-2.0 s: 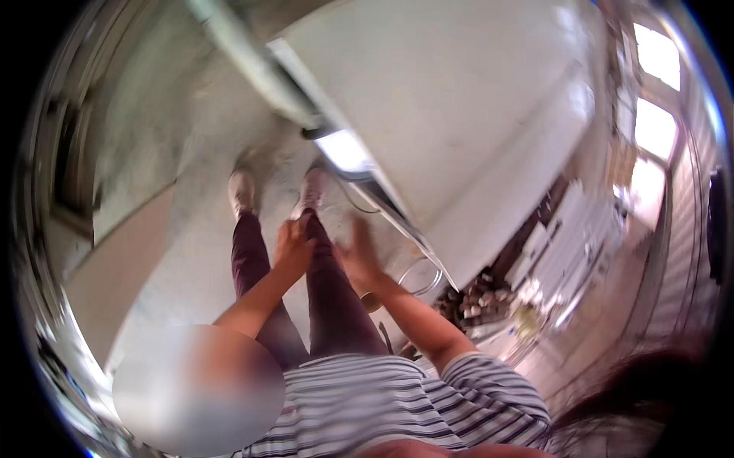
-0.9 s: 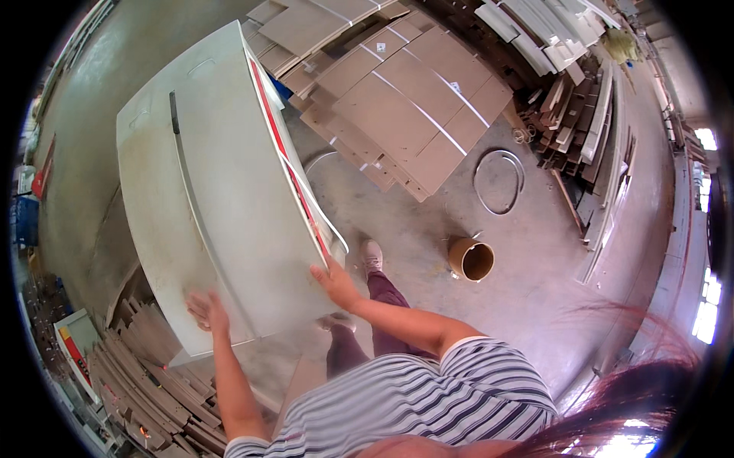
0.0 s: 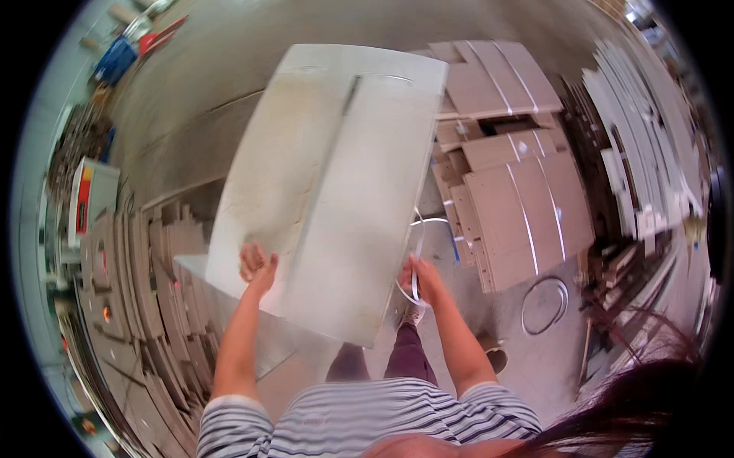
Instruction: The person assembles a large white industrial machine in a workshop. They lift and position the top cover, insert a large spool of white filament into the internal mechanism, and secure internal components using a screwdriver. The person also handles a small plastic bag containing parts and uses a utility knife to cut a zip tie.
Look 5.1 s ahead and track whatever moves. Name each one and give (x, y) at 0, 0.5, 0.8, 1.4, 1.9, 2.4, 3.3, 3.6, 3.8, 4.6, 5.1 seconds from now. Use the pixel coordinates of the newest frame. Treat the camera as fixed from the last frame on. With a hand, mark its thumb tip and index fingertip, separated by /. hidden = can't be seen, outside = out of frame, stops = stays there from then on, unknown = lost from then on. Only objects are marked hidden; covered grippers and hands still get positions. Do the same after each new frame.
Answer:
white hinged machine top cover: (327, 189) (327, 189) (334, 196) (331, 195) (301, 190) (192, 138) (174, 150) (201, 155) (218, 158) (234, 177) (228, 162)
left hand: (260, 262)/(239, 251) (311, 316)/(294, 312) (353, 316)/(363, 315) (339, 324)/(357, 321) (247, 354)/(265, 353) (111, 308)/(106, 310) (101, 303)/(103, 302) (167, 288)/(175, 290) (175, 286)/(175, 288) (230, 345)/(231, 345) (228, 349)/(228, 352)
right hand: (398, 259)/(392, 270) (397, 278)/(402, 281) (402, 273)/(414, 268) (395, 275)/(397, 272) (311, 280)/(306, 276) (64, 215)/(79, 213) (80, 270)/(61, 230) (58, 270)/(52, 232) (62, 250)/(63, 215) (59, 214)/(63, 175) (57, 219)/(64, 173)

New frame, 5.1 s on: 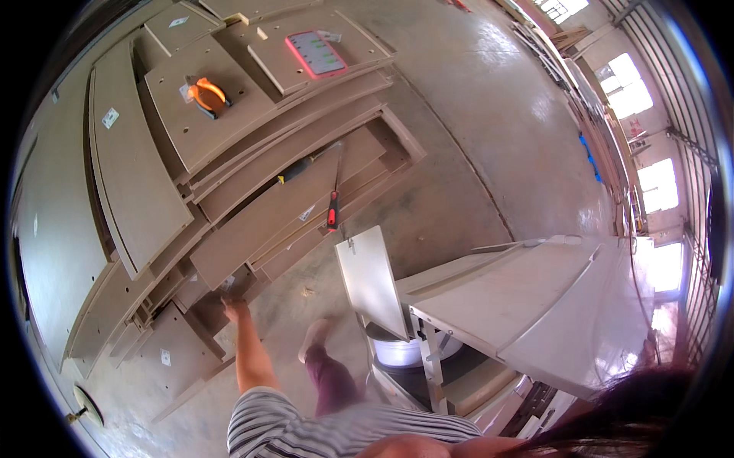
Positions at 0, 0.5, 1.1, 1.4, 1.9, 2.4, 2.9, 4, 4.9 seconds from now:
white hinged machine top cover: (545, 309) (558, 317) (556, 238) (556, 238) (556, 238) (556, 238) (556, 238) (556, 238) (578, 217)
black utility knife: (231, 298) (341, 390) (536, 447) (552, 436) (572, 386) (571, 351) (565, 339) (553, 428) (588, 345)
length of white plastic strap: (541, 408) (541, 408) (541, 408) (541, 408) (541, 408) (558, 380) (560, 378) (520, 440) (573, 348)
left hand: (241, 294)/(234, 294) (325, 390)/(323, 385) (483, 437)/(491, 427) (507, 421)/(505, 412) (538, 338)/(531, 334) (543, 323)/(537, 322) (547, 311)/(541, 309) (516, 423)/(511, 424) (670, 288)/(673, 272)
right hand: (648, 355)/(653, 330) (640, 370)/(652, 335) (503, 424)/(492, 420) (523, 417)/(518, 414) (542, 382)/(541, 380) (546, 344)/(543, 345) (540, 332)/(536, 335) (520, 423)/(513, 426) (570, 343)/(565, 343)

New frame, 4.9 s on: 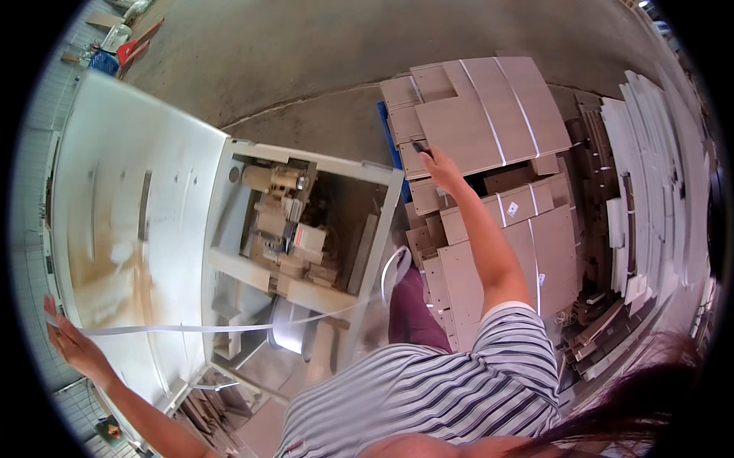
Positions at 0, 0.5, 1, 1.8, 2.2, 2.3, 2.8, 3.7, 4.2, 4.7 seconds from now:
white hinged machine top cover: (132, 246) (116, 264) (123, 274) (140, 254) (153, 266) (155, 271) (154, 277) (154, 277) (151, 275) (194, 305)
black utility knife: (422, 150) (361, 167) (349, 157) (420, 123) (460, 177) (461, 231) (351, 346) (236, 439) (112, 424) (145, 422)
length of white plastic strap: (235, 329) (191, 373) (201, 395) (226, 363) (242, 330) (243, 381) (319, 449) outside outside hidden
left hand: (61, 317)/(52, 298) (51, 305)/(47, 301) (49, 320)/(43, 315) (55, 311)/(48, 302) (85, 396)/(78, 377) (112, 436)/(110, 423) outside outside outside (235, 427)/(234, 419)
right hand: (425, 155)/(429, 156) (367, 169)/(372, 168) (356, 161)/(359, 157) (415, 118)/(415, 128) (458, 166)/(450, 175) (460, 219)/(451, 227) (330, 341)/(338, 344) (224, 441)/(225, 438) (113, 436)/(105, 417) (141, 425)/(144, 420)

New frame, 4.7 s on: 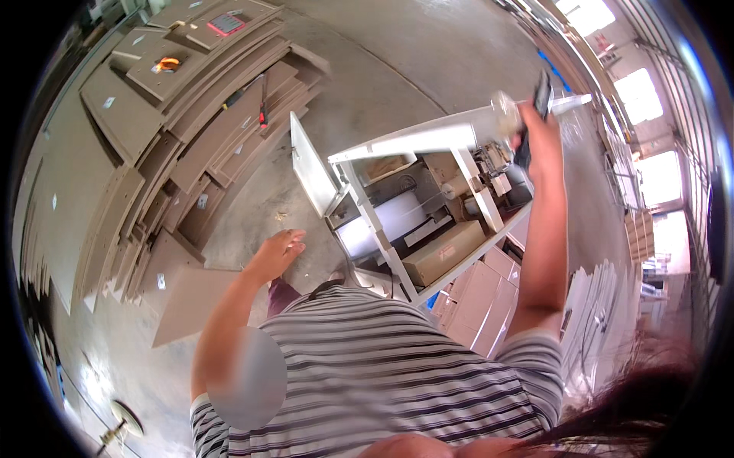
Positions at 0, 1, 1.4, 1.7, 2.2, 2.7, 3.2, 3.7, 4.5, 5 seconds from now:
white hinged machine top cover: (459, 128) (435, 207) (423, 200) stops
black spool of white strapping: (382, 226) (382, 226) (382, 226) (382, 226) (382, 226) (368, 234) (361, 239) (364, 241) (360, 245) (353, 244)
black utility knife: (533, 118) (457, 300) (320, 241) (205, 173) (196, 158) hidden hidden hidden hidden hidden
left hand: (299, 248)/(300, 237) (317, 262)/(318, 265) (319, 250)/(321, 246) (205, 190)/(198, 186) (256, 215)/(256, 211) (363, 218)/(365, 210) (367, 211)/(372, 209) (371, 225)/(370, 223) (367, 236)/(369, 231) (346, 250)/(344, 244)
right hand: (521, 105)/(519, 110) (455, 283)/(451, 287) (327, 215)/(311, 222) (290, 254)/(289, 257) (393, 253)/(404, 252) (409, 250)/(417, 250) (412, 247)/(419, 247) (405, 243)/(412, 243) (410, 257)/(413, 256) (392, 269)/(398, 270)

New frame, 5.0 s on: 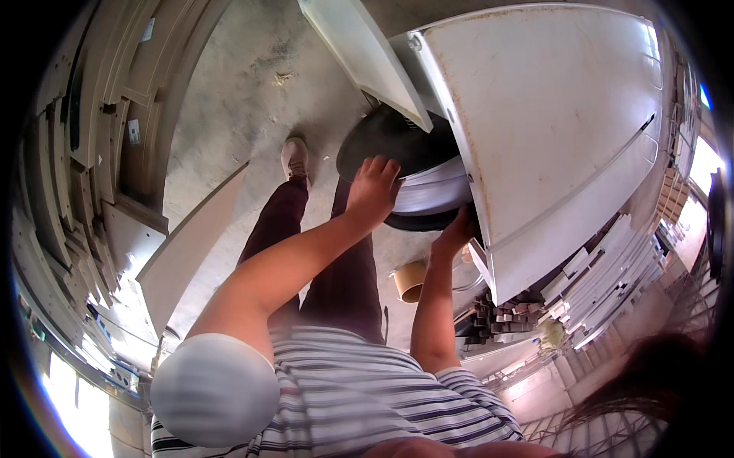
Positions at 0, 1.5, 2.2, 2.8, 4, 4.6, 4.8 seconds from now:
black spool of white strapping: (413, 172) (256, 265) (244, 292) (237, 301) (233, 313) (228, 303) (228, 303)
left hand: (398, 182)/(396, 171) (239, 280)/(235, 281) (227, 306)/(223, 307) (228, 305)/(222, 303) (238, 329)/(240, 329) (229, 325)/(230, 323) (230, 325)/(227, 324)
right hand: (466, 208)/(471, 204) (286, 281)/(290, 279) (268, 299)/(271, 304) (273, 299)/(281, 297) (238, 300)/(243, 298) (236, 301)/(245, 297) (246, 293)/(254, 290)

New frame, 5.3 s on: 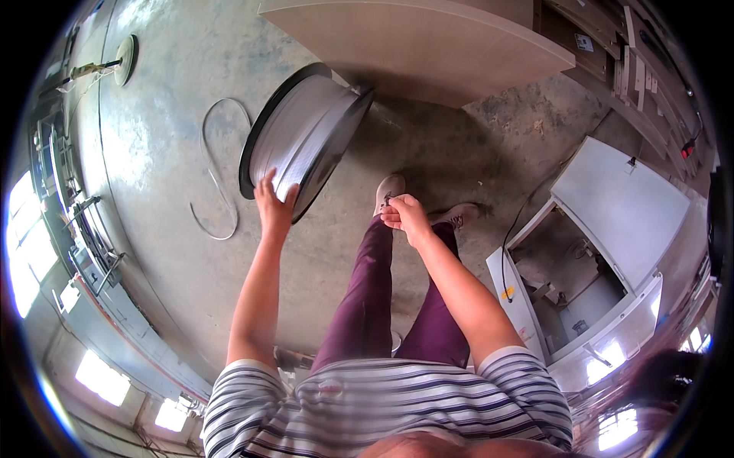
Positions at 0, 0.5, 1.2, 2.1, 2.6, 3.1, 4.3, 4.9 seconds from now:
black spool of white strapping: (304, 140) (296, 142) (286, 151) (289, 170) (264, 142) (275, 117) (262, 89) (265, 75)
left hand: (291, 186)/(274, 170) (300, 195)/(286, 182) (306, 202)/(296, 185) (304, 207)/(306, 205) (243, 179)/(237, 178) (233, 135)/(232, 127) (219, 120)/(217, 111) (228, 77)/(228, 69)
right hand: (392, 198)/(390, 201) (353, 144)/(360, 139) (342, 160)/(349, 144) (276, 130)/(276, 130) (313, 177)/(321, 170) (289, 149)/(303, 163) (283, 91)/(289, 101) (298, 72)/(298, 79)

